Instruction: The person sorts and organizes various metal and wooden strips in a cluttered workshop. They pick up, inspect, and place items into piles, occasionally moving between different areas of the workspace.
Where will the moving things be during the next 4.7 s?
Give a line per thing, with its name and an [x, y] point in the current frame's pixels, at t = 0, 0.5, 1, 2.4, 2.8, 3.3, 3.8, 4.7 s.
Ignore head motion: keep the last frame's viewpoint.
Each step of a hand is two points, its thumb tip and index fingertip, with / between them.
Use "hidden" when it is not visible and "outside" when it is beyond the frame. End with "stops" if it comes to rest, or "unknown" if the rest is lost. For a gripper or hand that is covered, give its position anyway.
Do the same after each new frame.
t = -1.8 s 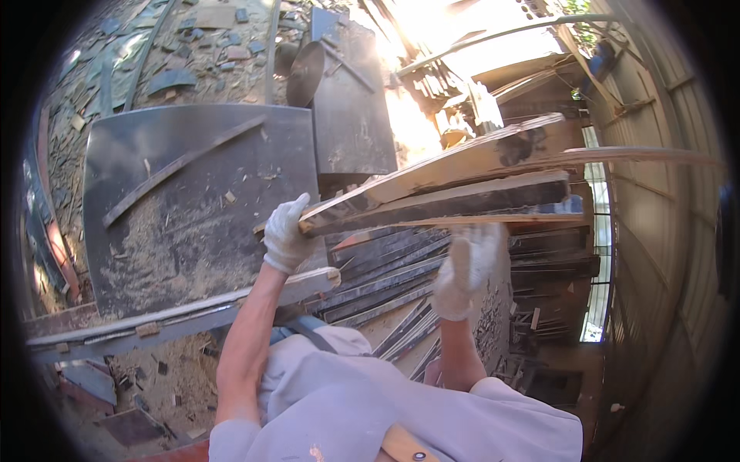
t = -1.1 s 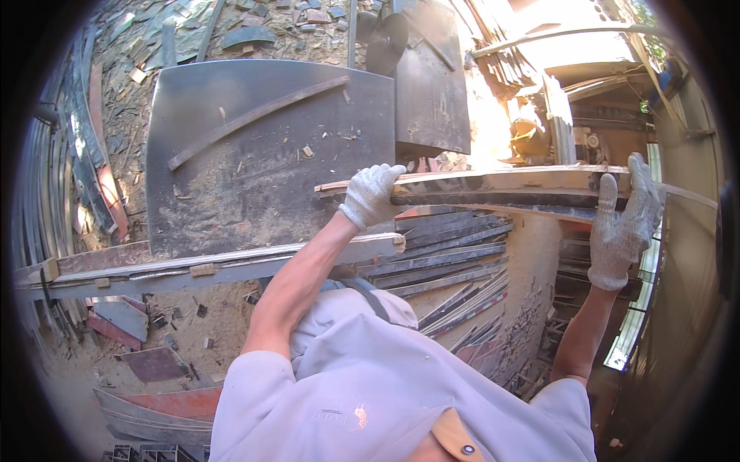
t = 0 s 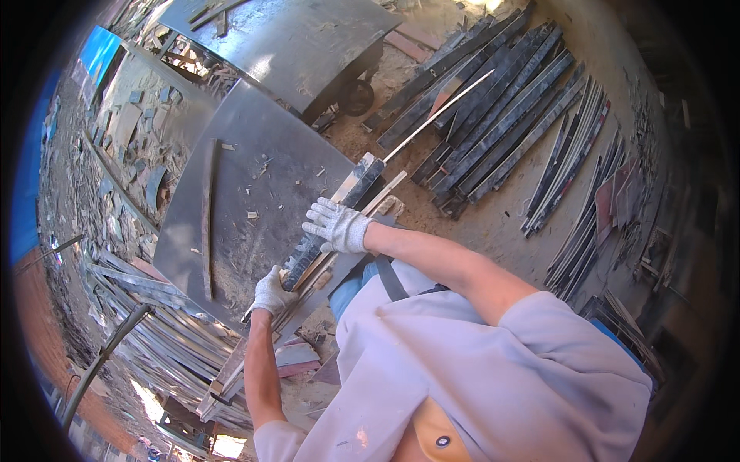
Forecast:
bundle of plywood strips: [324, 229] [326, 221] [310, 218] [298, 235] [293, 243] [320, 277] [325, 290] [276, 325]
sliding metal saw table with fence: [254, 202] [256, 188] [234, 183] [225, 197] [223, 204] [260, 238] [269, 254] [261, 256]
left hand: [295, 290]/[283, 273] [297, 281]/[285, 264] [283, 278]/[270, 262] [276, 287]/[261, 268] [274, 289]/[258, 269] [305, 309]/[292, 294] [309, 320]/[299, 309] [264, 353]/[255, 340]
right hand: [323, 248]/[304, 223] [328, 240]/[317, 214] [309, 239]/[299, 216] [298, 243]/[288, 224] [296, 247]/[286, 226] [336, 270]/[327, 258] [374, 210]/[376, 193] [308, 256]/[314, 245]

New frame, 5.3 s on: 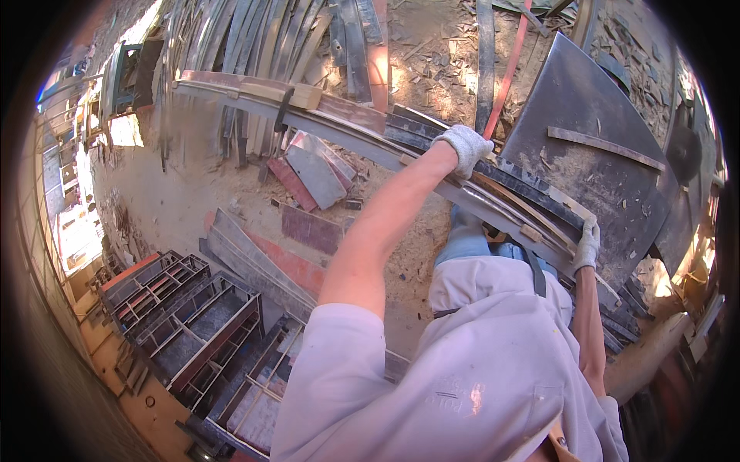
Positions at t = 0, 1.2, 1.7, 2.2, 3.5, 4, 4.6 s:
bundle of plywood strips: [499, 173] [501, 182] [505, 186] [504, 191] [498, 183] [520, 196] [518, 197]
short brown wooden slat: [607, 147] [607, 147] [607, 147] [607, 147] [612, 207] [605, 260] [585, 257]
left hand: [463, 172]/[480, 151] [479, 168]/[483, 152] [468, 165]/[481, 151] [469, 163]/[472, 155] [500, 175]/[503, 154] [557, 222]/[570, 216] [556, 238]/[563, 232]
right hand: [591, 216]/[585, 217] [571, 225]/[575, 229] [578, 225]/[580, 216] [565, 234]/[567, 232] [625, 243]/[625, 229] [616, 277]/[616, 270] [602, 272]/[598, 263]

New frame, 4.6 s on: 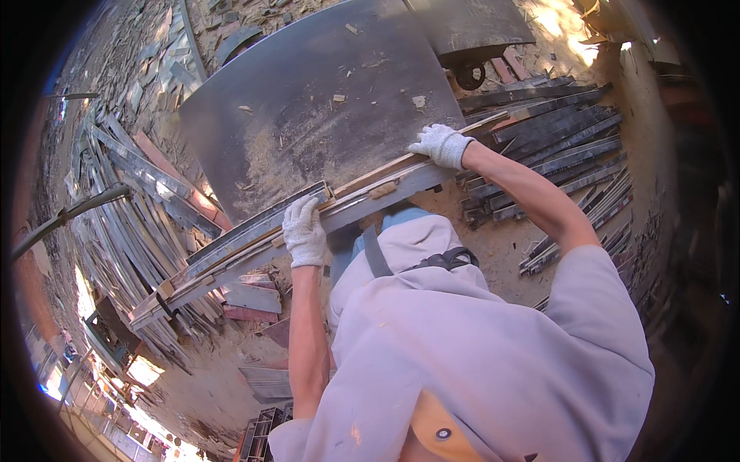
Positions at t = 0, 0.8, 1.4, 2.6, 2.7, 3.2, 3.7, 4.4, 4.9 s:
bundle of plywood strips: [257, 231] [251, 233] [253, 211] stops
sliding metal saw table with fence: [318, 115] [318, 115] [320, 103] [326, 74] [331, 66] [332, 64] [313, 99] [315, 100] [313, 113]
short brown wooden slat: [382, 172] [383, 172] [396, 167] [384, 156] [390, 150] [388, 147] [394, 157] [406, 159] hidden
left hand: [315, 211]/[314, 200] [318, 216]/[317, 205] [391, 215]/[375, 170] [378, 183]/[374, 156] [379, 181]/[376, 152] [374, 176]/[373, 148] [382, 180]/[380, 161] [396, 188]/[390, 164] [408, 189]/[389, 158]
right hand: [426, 152]/[416, 151] [414, 162]/[411, 159] [419, 184]/[410, 150] [406, 154]/[405, 144] [407, 151]/[405, 141] [407, 153]/[404, 141] [424, 166]/[413, 145] [426, 175]/[421, 148] [423, 154]/[422, 143]

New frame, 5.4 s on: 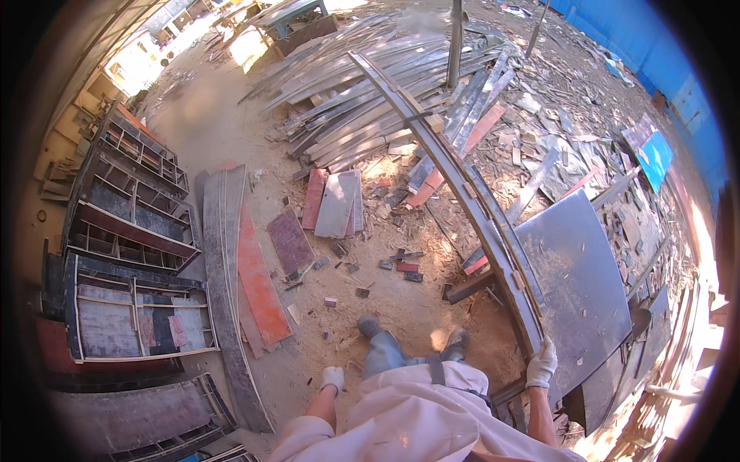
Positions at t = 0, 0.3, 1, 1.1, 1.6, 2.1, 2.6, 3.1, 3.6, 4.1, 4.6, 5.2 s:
long grey-purple plank: hidden hidden hidden hidden hidden [312, 67] [312, 67] [312, 67] [302, 70] [304, 70] [301, 65] [291, 66]
long reddish-brown plank: hidden hidden hidden hidden hidden hidden [308, 61] [308, 61] [308, 61] [308, 61] [308, 61] [293, 81]
left hand: [342, 370]/[339, 373] [314, 357]/[315, 360] [239, 287]/[243, 290] [239, 277]/[241, 281] [195, 171]/[197, 173] [197, 158]/[196, 163] [200, 110]/[201, 113] [250, 98]/[251, 98] [271, 107]/[271, 109] [281, 97]/[283, 90] [277, 93]/[280, 84] [279, 88]/[280, 85]
right hand: [541, 347]/[543, 337] [464, 341]/[462, 326] [321, 190]/[323, 187] [301, 169]/[302, 166] [274, 173]/[277, 175] [249, 115]/[253, 114] [238, 104]/[242, 107] [260, 90]/[263, 93] [283, 98]/[285, 98] [289, 95]/[289, 95] [290, 96]/[290, 97] [284, 83]/[289, 90]

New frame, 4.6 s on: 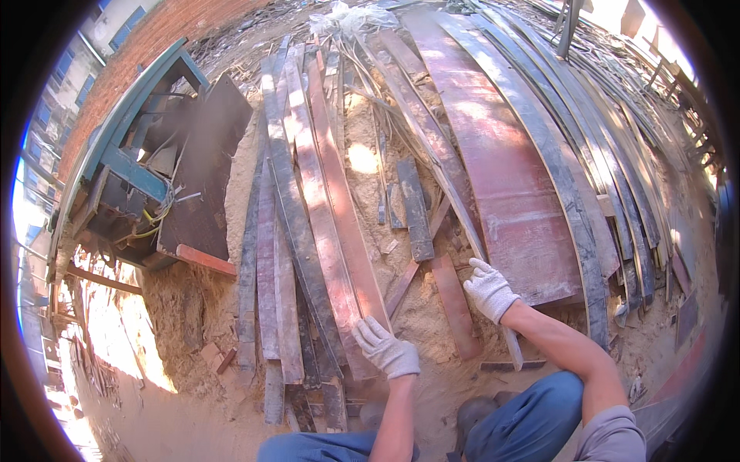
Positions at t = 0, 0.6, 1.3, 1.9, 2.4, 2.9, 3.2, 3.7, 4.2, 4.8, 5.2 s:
long grey-purple plank: [434, 167] [444, 194] [444, 194] [444, 194] [455, 197] [430, 212] [430, 227] [354, 154] stops
long pink-red plank: [318, 208] [337, 212] [334, 208] [289, 218] [302, 204] stops
long dark grey plank: [293, 219] [293, 219] [302, 201] hidden hidden hidden hidden hidden hidden hidden hidden
long reddish-brown plank: [336, 185] [368, 268] [364, 262] [279, 219] [300, 241] stops
short pale-edged wooden strip: [410, 268] [410, 268] [410, 268] [410, 268] [410, 268] [409, 282] [419, 300] [428, 320] [394, 309] [382, 306] [375, 303]
worn dark red plank: [439, 150] [439, 150] [439, 150] [439, 150] [439, 150] [439, 150] [439, 150] [439, 150] [439, 150] [429, 201] [391, 213]
left hand: [392, 340]/[363, 317] [363, 326]/[332, 322] [344, 323]/[323, 330] [270, 332]/[238, 329] [391, 329]/[368, 314] [392, 333]/[372, 320] [411, 340]/[394, 337] [419, 407]/[441, 419] [409, 405]/[426, 411] [409, 396]/[421, 402] [409, 393]/[425, 397]
right hand: [472, 290]/[473, 292] [369, 299]/[389, 297] [363, 312]/[384, 304] [297, 348]/[304, 338] [453, 295]/[483, 275] [422, 303]/[448, 287] [437, 296]/[463, 275] [408, 279]/[425, 275] [443, 272]/[469, 252] [425, 299]/[449, 284] [404, 319]/[429, 296]

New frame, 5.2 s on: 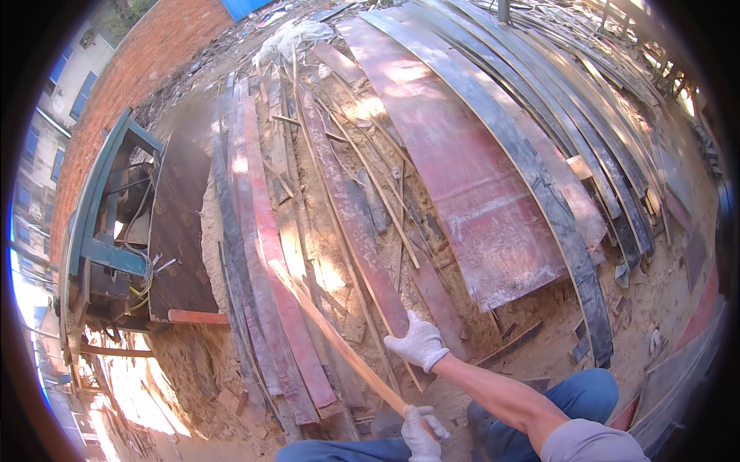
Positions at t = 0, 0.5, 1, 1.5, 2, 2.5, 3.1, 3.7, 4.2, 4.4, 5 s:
short pale-edged wooden strip: [335, 337] [316, 320] [377, 277] hidden [219, 11] [249, 54] [268, 49] [274, 68] [267, 49] [264, 36] [276, 58]
worn dark red plank: [356, 231] [318, 233] [321, 240] stops
long thin pale wooden strip: hidden hidden hidden hidden [299, 70] [300, 70] [280, 29] [271, 43] [260, 29] [259, 20] [266, 36]
left hand: [409, 409]/[426, 409] [391, 408]/[405, 407] [459, 453]/[471, 456] outside [297, 105]/[312, 107] [286, 91]/[300, 95] [310, 90]/[323, 101] [290, 74]/[289, 87] [296, 72]/[300, 81] [293, 69]/[297, 75] [306, 75]/[309, 88]
right hand: [387, 338]/[411, 307] [346, 318]/[363, 292] [409, 308]/[399, 331] [439, 165]/[439, 196] [341, 117]/[354, 121] [327, 129]/[337, 128] [315, 84]/[330, 85] [316, 101]/[320, 97] [328, 92]/[334, 96] [325, 93]/[335, 95] [325, 98]/[326, 100]

